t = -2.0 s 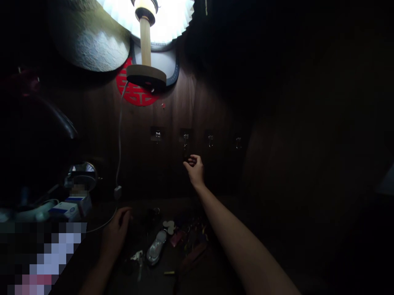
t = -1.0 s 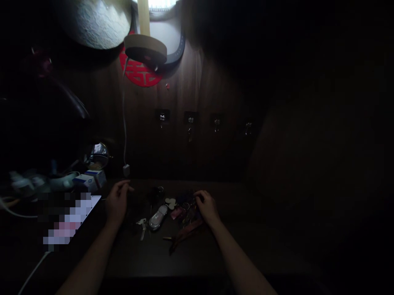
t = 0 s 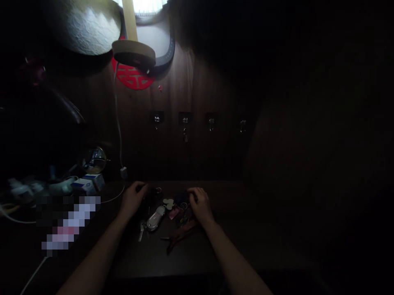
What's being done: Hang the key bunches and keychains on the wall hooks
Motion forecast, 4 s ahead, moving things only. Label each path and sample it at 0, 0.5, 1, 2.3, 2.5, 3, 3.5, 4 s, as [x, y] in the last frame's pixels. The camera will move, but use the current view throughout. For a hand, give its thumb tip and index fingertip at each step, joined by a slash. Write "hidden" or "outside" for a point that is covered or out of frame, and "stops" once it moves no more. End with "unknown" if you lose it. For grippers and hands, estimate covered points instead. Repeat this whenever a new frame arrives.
dark key bunch with reddish fob: hidden [175, 200] [177, 200] [179, 200] [180, 199] [184, 188] [186, 133] [187, 135]
left hand: [148, 186]/[148, 188] [175, 197]/[173, 198] [179, 200]/[179, 199] [177, 200]/[177, 196] [178, 200]/[180, 196] [185, 180]/[184, 183] [187, 128]/[186, 129] [186, 129]/[185, 128]
right hand: [191, 195]/[185, 194] [179, 202]/[175, 198] [183, 197]/[181, 198] [183, 201]/[179, 201] [184, 201]/[179, 201] [194, 193]/[190, 190] [195, 194]/[189, 191] [194, 195]/[187, 195]

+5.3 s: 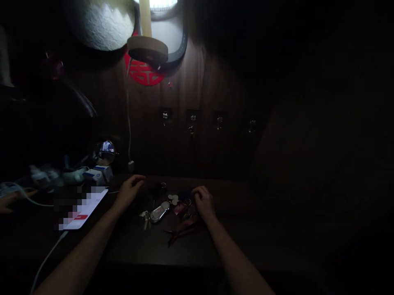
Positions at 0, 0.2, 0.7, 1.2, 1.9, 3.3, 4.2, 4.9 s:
dark key bunch with metal ring: hidden hidden hidden hidden [181, 195] [182, 197] [184, 194] [195, 136]
left hand: [145, 180]/[146, 179] [142, 190]/[144, 188] [148, 204]/[151, 196] [147, 191]/[148, 187] [179, 191]/[175, 187] [179, 192]/[179, 197] [176, 192]/[179, 187] [165, 186]/[167, 184]
right hand: [198, 194]/[191, 195] [197, 194]/[191, 195] [197, 194]/[191, 195] [197, 194]/[191, 195] [179, 203]/[182, 191] [187, 194]/[181, 193] [187, 185]/[186, 187] [197, 128]/[196, 131]

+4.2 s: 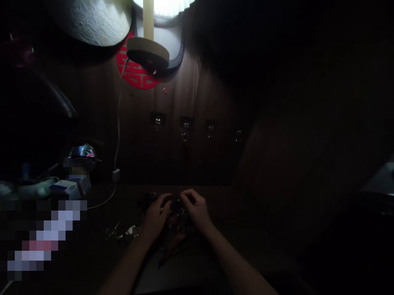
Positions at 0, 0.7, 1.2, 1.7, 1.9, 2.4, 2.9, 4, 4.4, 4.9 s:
silver key bunch: [132, 232] [132, 232] [132, 232] [132, 232] [132, 232] [132, 232] [132, 232] [136, 227] [141, 221] [147, 212]
dark key bunch with metal ring: [179, 205] [189, 143] [186, 143] stops
left hand: [170, 203]/[172, 197] [157, 197]/[159, 194] [158, 196]/[159, 194] [156, 196]/[158, 194] [157, 197]/[159, 195] [158, 194]/[161, 192] [135, 199]/[138, 198] [134, 228]/[130, 222] [146, 212]/[145, 210] [146, 200]/[145, 199]
right hand: [183, 195]/[181, 197] [191, 136]/[190, 138] [187, 138]/[188, 141] [188, 165]/[187, 165] [187, 185]/[185, 184] [187, 200]/[181, 200] [187, 200]/[182, 200] [186, 201]/[181, 201] [187, 201]/[182, 200] [177, 192]/[173, 192]

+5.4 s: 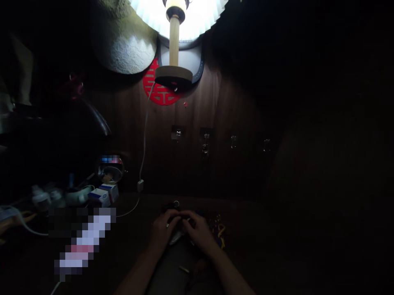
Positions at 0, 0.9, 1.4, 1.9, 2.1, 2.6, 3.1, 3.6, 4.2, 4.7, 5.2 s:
keychain with yellow tag: [180, 216] [182, 215] [180, 217] [177, 218] [178, 217] [181, 219] [185, 215] [202, 184] [207, 153] stops
left hand: [177, 217]/[179, 215] [176, 217]/[180, 212] [175, 218]/[180, 211] [173, 215]/[175, 213] [174, 216]/[174, 214] [174, 216]/[174, 216] [177, 217]/[175, 216] [173, 215]/[173, 214] stops
right hand: [184, 221]/[177, 214] [187, 213]/[183, 212] [184, 218]/[181, 217] [183, 218]/[179, 218] [184, 216]/[180, 214] [181, 221]/[179, 218] [190, 211]/[188, 213] [206, 182]/[205, 184] [209, 148]/[208, 149] [205, 152]/[205, 155] [200, 189]/[200, 193]

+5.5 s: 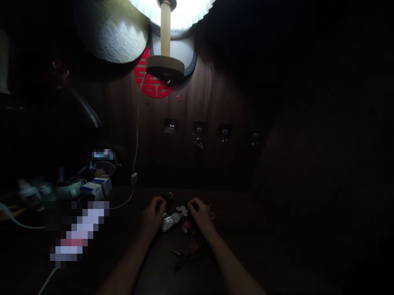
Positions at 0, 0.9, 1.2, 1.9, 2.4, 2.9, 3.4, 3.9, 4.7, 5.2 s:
silver key bunch: hidden [161, 215] [161, 215] [163, 220] [165, 218] [169, 213] [176, 208] [178, 208] [174, 210] [177, 209]
silver oval key fob: [171, 221] [171, 221] [171, 221] [175, 218] [185, 208] [184, 207] [195, 204] stops
left hand: [165, 203]/[165, 203] [148, 197]/[151, 196] [150, 202]/[154, 200] [154, 214]/[165, 211] [168, 222]/[167, 211] [168, 216]/[169, 213] [172, 211]/[175, 208] [171, 211]/[174, 205] [171, 210]/[175, 209] [174, 215]/[175, 212]
right hand: [190, 203]/[187, 206] [188, 207]/[186, 210] [189, 207]/[186, 210] [181, 220]/[177, 213] [190, 209]/[187, 205] [183, 211]/[177, 207] [174, 214]/[170, 205] [181, 207]/[176, 205] [177, 212]/[173, 212] [180, 208]/[178, 208]

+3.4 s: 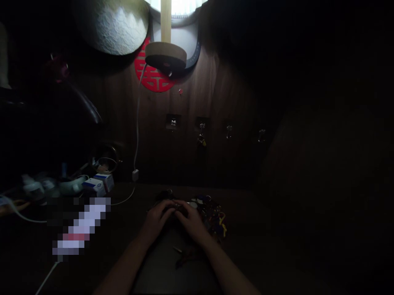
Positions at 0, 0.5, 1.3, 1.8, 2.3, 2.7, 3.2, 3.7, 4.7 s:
silver key bunch: [177, 206] [179, 206] [175, 208] [178, 207] [176, 206] [177, 207] [176, 208] [198, 192] [201, 139]
left hand: [173, 209]/[176, 206] [172, 209]/[175, 203] [172, 208]/[176, 207] [175, 213]/[176, 210] [172, 209]/[175, 209] [172, 209]/[175, 210] [172, 207]/[174, 209] [165, 201]/[167, 200] [165, 200]/[166, 199]
right hand: [175, 212]/[171, 202] [182, 205]/[178, 202] [178, 210]/[174, 210] [181, 206]/[179, 206] [182, 205]/[179, 204] [181, 206]/[177, 206] [179, 209]/[178, 211] [201, 188]/[200, 189] [202, 136]/[202, 134]

